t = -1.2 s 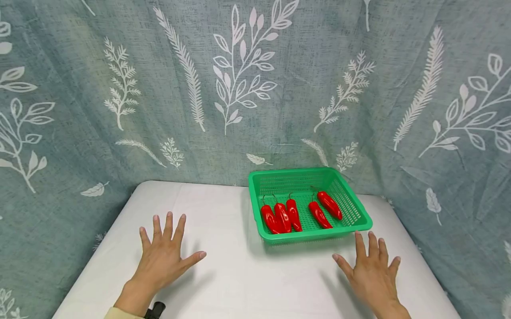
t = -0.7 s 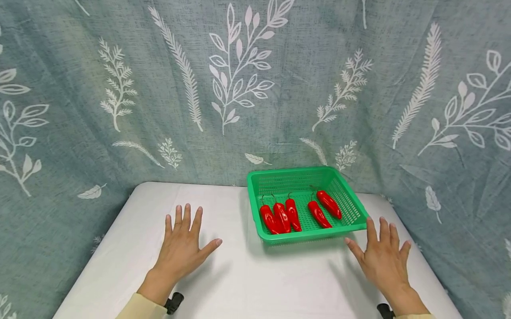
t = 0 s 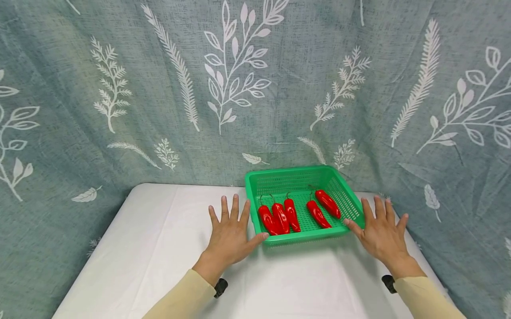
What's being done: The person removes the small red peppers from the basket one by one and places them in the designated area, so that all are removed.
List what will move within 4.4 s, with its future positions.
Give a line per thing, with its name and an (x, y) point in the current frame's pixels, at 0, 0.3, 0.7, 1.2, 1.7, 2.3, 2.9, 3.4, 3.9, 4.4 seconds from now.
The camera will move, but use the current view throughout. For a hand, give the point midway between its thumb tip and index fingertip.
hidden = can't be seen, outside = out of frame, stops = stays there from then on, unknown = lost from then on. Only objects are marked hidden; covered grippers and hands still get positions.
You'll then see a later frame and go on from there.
green plastic basket: (305, 203) (305, 203) (303, 202) (292, 204) (270, 208) (249, 217) (243, 220) stops
left hand: (264, 214) (273, 214) (274, 216) (259, 215) (234, 220) (208, 229) (204, 232) (204, 231) unknown
right hand: (357, 206) (355, 206) (353, 209) (342, 215) unknown

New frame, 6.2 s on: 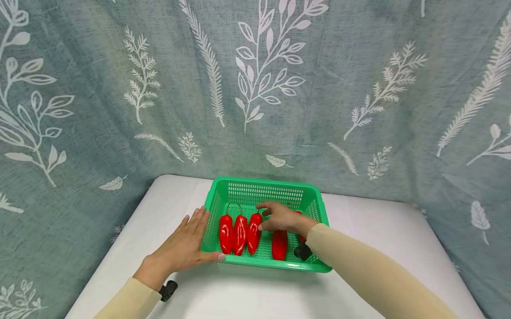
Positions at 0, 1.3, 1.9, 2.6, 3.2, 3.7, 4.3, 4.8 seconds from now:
small red pepper: (254, 233) (251, 225) (263, 213) (304, 200) (344, 202) (341, 220) (337, 224) (337, 224)
right hand: (263, 216) (255, 213) (266, 201) (305, 188) (344, 188) (341, 208) (338, 213) (338, 214)

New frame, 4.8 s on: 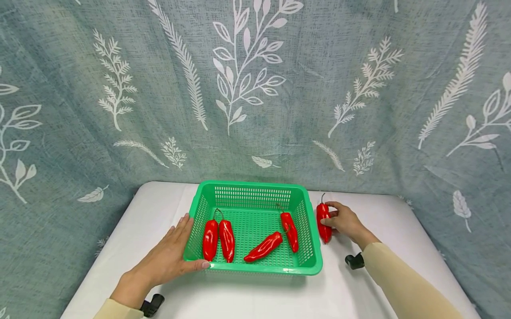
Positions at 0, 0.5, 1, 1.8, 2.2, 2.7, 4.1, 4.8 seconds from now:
small red pepper: (324, 222) (323, 223) (322, 224) (309, 225) stops
right hand: (327, 211) (327, 211) (328, 213) (327, 198) (303, 189) (255, 202) (228, 225) (230, 223)

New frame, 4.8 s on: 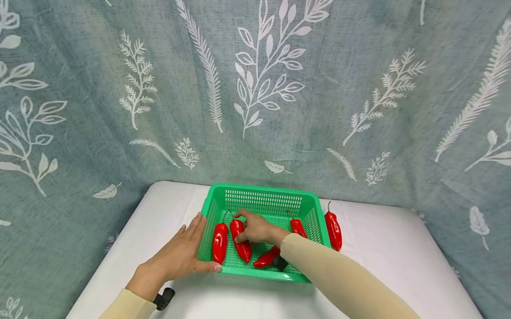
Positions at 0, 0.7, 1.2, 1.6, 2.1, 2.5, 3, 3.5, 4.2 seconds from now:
small red pepper: (240, 240) (249, 225) (266, 215) (287, 212) (310, 210) (335, 208) (352, 218) (356, 227) (351, 232)
right hand: (241, 227) (250, 212) (267, 202) (287, 197) (309, 195) (333, 193) (351, 205) (356, 216) (350, 220)

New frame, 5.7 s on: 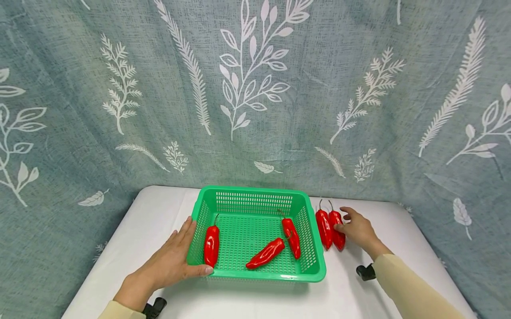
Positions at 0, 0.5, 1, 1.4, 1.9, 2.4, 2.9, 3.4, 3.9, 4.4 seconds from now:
right hand: (341, 216) (341, 210) (330, 198) (300, 194) (258, 203) (236, 219) (224, 230) (220, 231) stops

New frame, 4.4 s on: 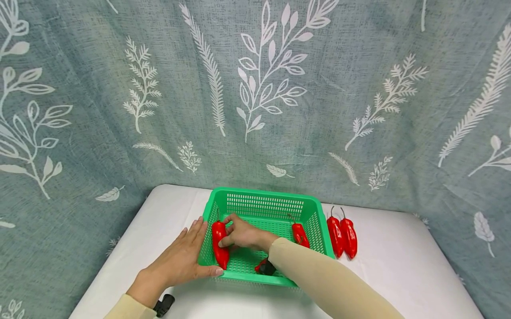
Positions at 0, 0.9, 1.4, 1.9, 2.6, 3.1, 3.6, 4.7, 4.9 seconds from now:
small red pepper: (220, 245) (250, 223) (269, 220) (285, 219) (314, 209) (348, 211) (368, 226) (365, 238) (364, 238)
right hand: (228, 232) (254, 209) (273, 205) (289, 205) (318, 195) (348, 197) (368, 212) (367, 225) (366, 226)

